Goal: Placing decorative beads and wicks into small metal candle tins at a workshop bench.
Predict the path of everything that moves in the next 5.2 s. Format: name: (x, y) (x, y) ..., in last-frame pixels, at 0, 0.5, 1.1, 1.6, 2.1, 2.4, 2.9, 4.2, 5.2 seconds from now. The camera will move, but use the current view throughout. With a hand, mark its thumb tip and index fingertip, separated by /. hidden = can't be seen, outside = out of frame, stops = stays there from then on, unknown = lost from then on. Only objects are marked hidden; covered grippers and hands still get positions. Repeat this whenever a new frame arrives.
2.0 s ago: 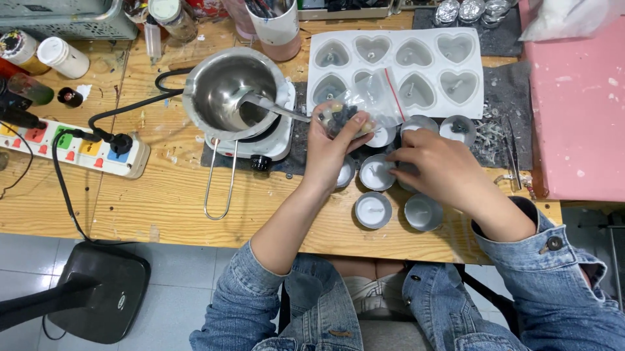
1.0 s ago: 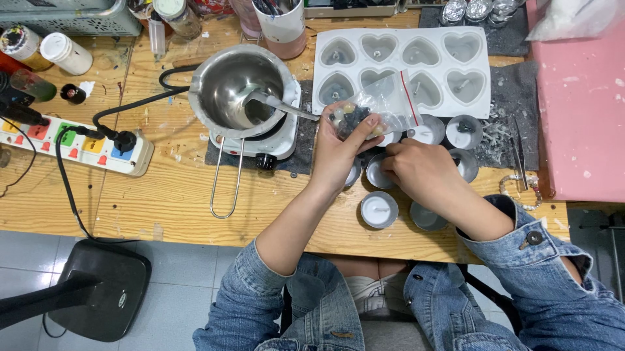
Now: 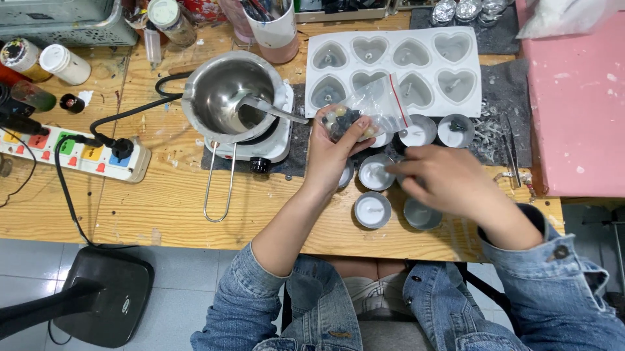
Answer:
clear zip bag of beads: (365, 111) (365, 111) (366, 114) (414, 134) (531, 159) (494, 153) stops
metal tweezers: (512, 150) (512, 150) (512, 150) (512, 150) (512, 150) (512, 150) hidden (413, 162) (556, 140)
left hand: (361, 123)/(345, 108) (360, 122)/(344, 109) (361, 123)/(345, 110) (398, 141)/(390, 125) (395, 159)/(388, 134) (368, 160)/(367, 153) (366, 172)/(366, 164) (369, 195)/(372, 164) (382, 168)/(386, 150)
right hand: (405, 181)/(392, 169) (395, 182)/(389, 170) (535, 143)/(511, 137) (483, 158)/(481, 134) (553, 144)/(573, 132) (539, 127)/(561, 111) (523, 161)/(535, 161) (414, 163)/(415, 155) (554, 149)/(554, 146)

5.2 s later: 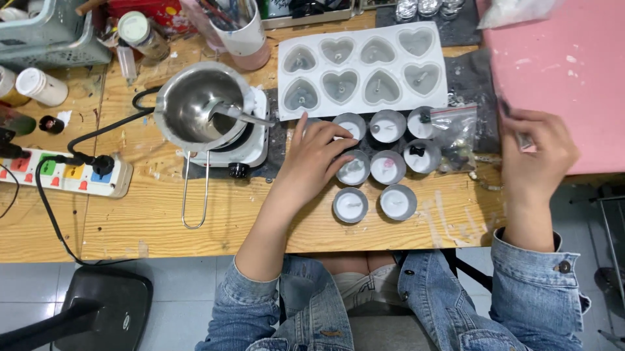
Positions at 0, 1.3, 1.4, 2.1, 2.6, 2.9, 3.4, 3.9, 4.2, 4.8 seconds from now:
clear zip bag of beads: (453, 137) (437, 101) (424, 104) (394, 120) (399, 133) (398, 139) (396, 136) (344, 79) (344, 83) (344, 77)
metal tweezers: (514, 121) hidden hidden hidden hidden hidden hidden hidden hidden (485, 127)
black bow charm: hidden hidden hidden hidden hidden hidden hidden (447, 93) (415, 106) (348, 115)
left hand: (352, 160)/(354, 143) (407, 166)/(412, 120) (396, 150)/(402, 121) (388, 138)/(390, 128) (384, 141)/(389, 134) (386, 147)/(387, 145) (392, 146)/(390, 139) (335, 100)/(339, 93) (332, 101)/(336, 94) (330, 99)/(334, 92)
right hand: (514, 130)/(513, 127) (459, 102)/(475, 106) (445, 109)/(473, 85) (439, 115)/(444, 98) (451, 125)/(426, 127) (424, 140)/(413, 127) (411, 147)/(399, 129) (454, 100)/(457, 90) (423, 112)/(422, 96) (366, 117)/(357, 110)

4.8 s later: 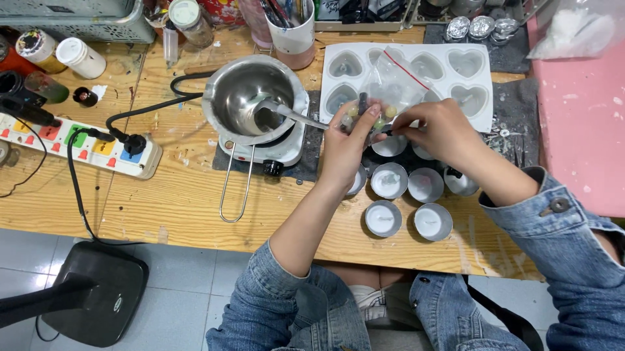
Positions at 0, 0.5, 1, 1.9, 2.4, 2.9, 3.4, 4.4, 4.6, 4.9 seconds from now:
clear zip bag of beads: (389, 90) (388, 90) (390, 89) (428, 144) (424, 151) (425, 150) (414, 130) (337, 209) stops
black bow charm: hidden hidden hidden hidden hidden hidden (499, 104) (356, 138) stops
left hand: (374, 110)/(377, 103) (375, 110)/(378, 101) (376, 109)/(379, 100) (400, 138)/(400, 136) (414, 144)/(408, 140) (413, 144)/(405, 138) (394, 128)/(381, 124) (329, 182)/(339, 182) (332, 181)/(341, 184) (332, 181)/(344, 184)
right hand: (403, 132)/(395, 124) (390, 136)/(395, 130) (399, 139)/(389, 137) (470, 141)/(457, 126) (437, 152)/(431, 139) (434, 159)/(429, 145) (514, 104)/(517, 97) (364, 144)/(365, 137) stops

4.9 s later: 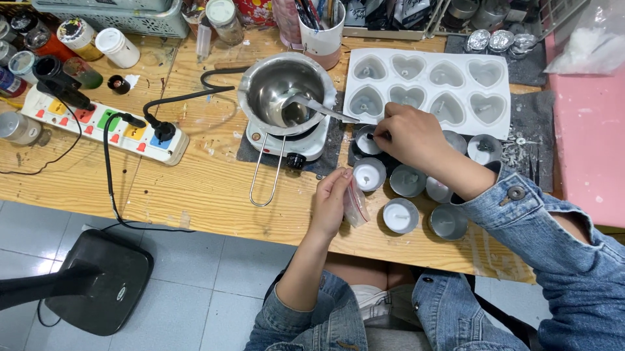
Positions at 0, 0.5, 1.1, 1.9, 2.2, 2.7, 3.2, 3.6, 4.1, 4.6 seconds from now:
clear zip bag of beads: (353, 203) (353, 202) (392, 182) (477, 125) (464, 135) (458, 138) (448, 131) (429, 100) (426, 96) (423, 95)
pale translucent bead: hidden hidden hidden hidden hidden hidden hidden (416, 168) (369, 172) (371, 170)
left hand: (347, 174)/(358, 178) (346, 175)/(356, 176) (376, 177)/(380, 154) (450, 141)/(453, 120) (446, 136)/(444, 134) (443, 139)/(444, 127) (436, 122)/(433, 115) (410, 98)/(408, 92) (407, 94)/(405, 91) (404, 94)/(404, 91)
right hand: (379, 140)/(382, 137) (388, 140)/(383, 141) (434, 132)/(427, 128) (547, 121)/(521, 120) (498, 143)/(487, 133) (482, 146)/(473, 130) (463, 141)/(463, 125) (424, 169)/(420, 156) (379, 179)/(374, 174) (398, 178)/(394, 172)

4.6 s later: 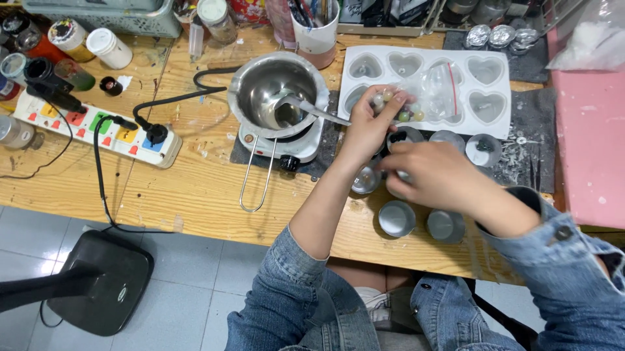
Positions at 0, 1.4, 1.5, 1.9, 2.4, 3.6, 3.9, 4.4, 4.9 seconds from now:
clear zip bag of beads: (420, 96) (431, 108) (430, 103) (433, 105) (435, 105) (442, 133) (443, 136) (429, 123) (432, 119)
pale blue-green bead: hidden (499, 118) (448, 171) (394, 205) (392, 206) stops
yellow bead: hidden hidden hidden hidden hidden hidden (447, 150) (501, 134) (439, 206)
left hand: (400, 95)/(400, 91) (418, 120)/(417, 111) (413, 113)/(411, 106) (418, 114)/(417, 106) (420, 114)/(419, 106) (430, 150)/(432, 128) (431, 151)/(432, 137) (429, 133)/(430, 126) (431, 125)/(429, 122)
right hand: (393, 183)/(389, 177) (496, 125)/(498, 119) (461, 168)/(463, 157) (409, 217)/(397, 210) (409, 224)/(398, 208) (478, 147)/(469, 137) (463, 157)/(454, 138) (507, 138)/(508, 127) (450, 220)/(442, 207)

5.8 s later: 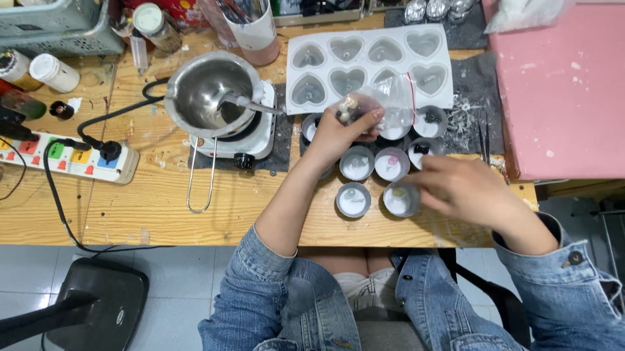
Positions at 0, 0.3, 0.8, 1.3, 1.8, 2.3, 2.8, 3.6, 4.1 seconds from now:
clear zip bag of beads: (379, 102) (390, 117) (400, 118) (403, 126) (402, 129) (365, 81) (367, 80) (396, 121) (392, 115)
dark magenta bead: hidden hidden hidden hidden hidden (428, 109) (378, 160) stops
left hand: (378, 114)/(377, 111) (386, 125)/(387, 120) (379, 120)/(387, 115) (387, 139)/(392, 129) (389, 133)/(390, 124) (348, 93)/(352, 93) (348, 91)/(354, 90) (368, 111)/(379, 110) (373, 115)/(373, 108)
right hand: (424, 199)/(406, 183) (438, 120)/(430, 104) (424, 128)/(411, 113) (423, 135)/(407, 121) (411, 144)/(401, 131) (444, 100)/(445, 96) (386, 164)/(383, 158) (430, 111)/(429, 99) (427, 122)/(427, 107)

